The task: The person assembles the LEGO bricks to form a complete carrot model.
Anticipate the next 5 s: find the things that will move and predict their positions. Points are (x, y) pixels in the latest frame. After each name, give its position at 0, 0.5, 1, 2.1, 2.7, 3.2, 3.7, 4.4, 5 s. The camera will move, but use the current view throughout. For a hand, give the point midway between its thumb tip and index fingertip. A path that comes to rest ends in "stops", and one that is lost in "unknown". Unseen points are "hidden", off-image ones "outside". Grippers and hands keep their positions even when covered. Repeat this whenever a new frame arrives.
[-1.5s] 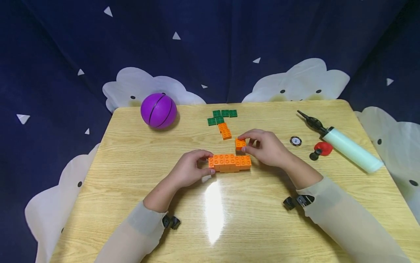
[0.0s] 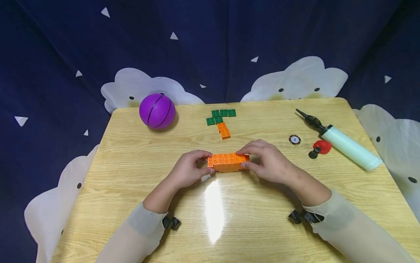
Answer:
orange square LEGO brick: (225, 134) (225, 134) (225, 134) (225, 134) (225, 134) (228, 138) (230, 141) (227, 142) (225, 151)
right hand: (241, 160) (241, 161) (241, 159) (233, 138) (228, 135) (230, 138) (232, 140) (228, 142) (226, 151)

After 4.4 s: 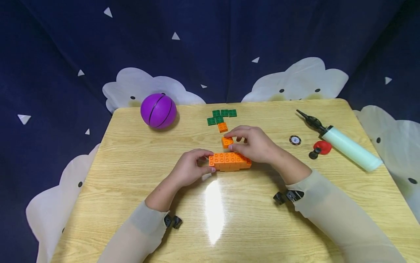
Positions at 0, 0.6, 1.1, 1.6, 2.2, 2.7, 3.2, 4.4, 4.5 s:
orange LEGO carrot body: (230, 162) (230, 161) (229, 160) (229, 160) (230, 160) (229, 157) (228, 155) (226, 151) (226, 151)
orange square LEGO brick: (228, 142) (226, 150) (225, 153) (225, 154) (226, 154) (223, 152) (222, 149) (221, 145) (221, 145)
left hand: (216, 162) (217, 160) (217, 159) (218, 159) (218, 159) (216, 158) (215, 156) (213, 152) (214, 152)
right hand: (229, 142) (227, 151) (226, 153) (226, 154) (226, 155) (231, 140) (230, 132) stops

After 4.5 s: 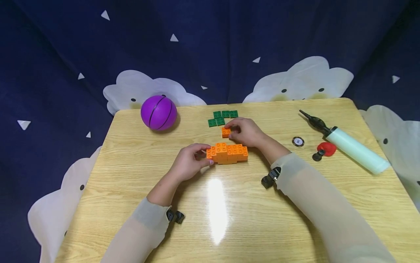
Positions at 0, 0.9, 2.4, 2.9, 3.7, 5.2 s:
orange square LEGO brick: (226, 132) (236, 134) (235, 144) stops
left hand: (214, 154) (216, 153) (218, 151) (218, 151) (217, 152) (212, 126)
right hand: (229, 131) (238, 134) (238, 145) (237, 144) (248, 150) (249, 151)

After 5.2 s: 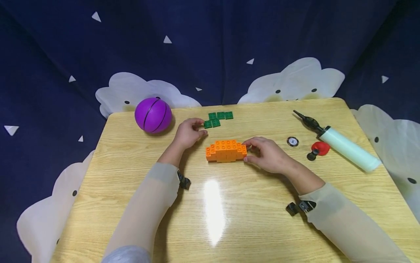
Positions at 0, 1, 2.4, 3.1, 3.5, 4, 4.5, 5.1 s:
green square LEGO plate: (207, 124) (206, 127) (207, 135) (213, 142) (215, 145) stops
left hand: (207, 127) (207, 127) (209, 136) (216, 144) (218, 146) stops

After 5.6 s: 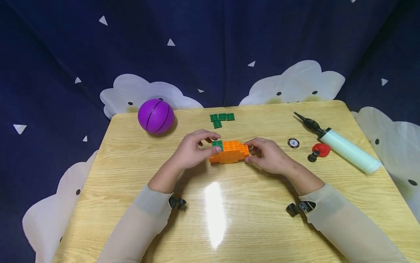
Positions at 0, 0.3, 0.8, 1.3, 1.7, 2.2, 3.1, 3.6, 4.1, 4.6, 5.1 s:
green square LEGO plate: (217, 124) (217, 124) (217, 124) (217, 124) (217, 124) (218, 126) (211, 132) (206, 132) (209, 134) (222, 140) (227, 144)
left hand: (222, 143) (219, 137) (216, 129) (217, 125) (218, 125) (218, 128) (211, 133) (207, 133) (210, 135) (223, 141) (228, 144)

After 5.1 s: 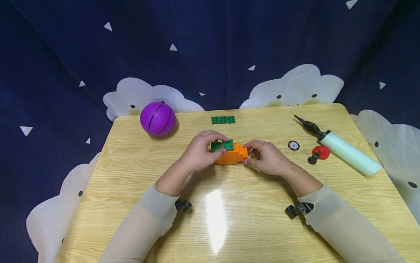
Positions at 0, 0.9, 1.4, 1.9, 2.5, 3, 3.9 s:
left hand: (228, 146) (229, 146) (228, 147) (212, 154) stops
right hand: (245, 155) (245, 155) (245, 155) (244, 155) (246, 153) (243, 140) (238, 125)

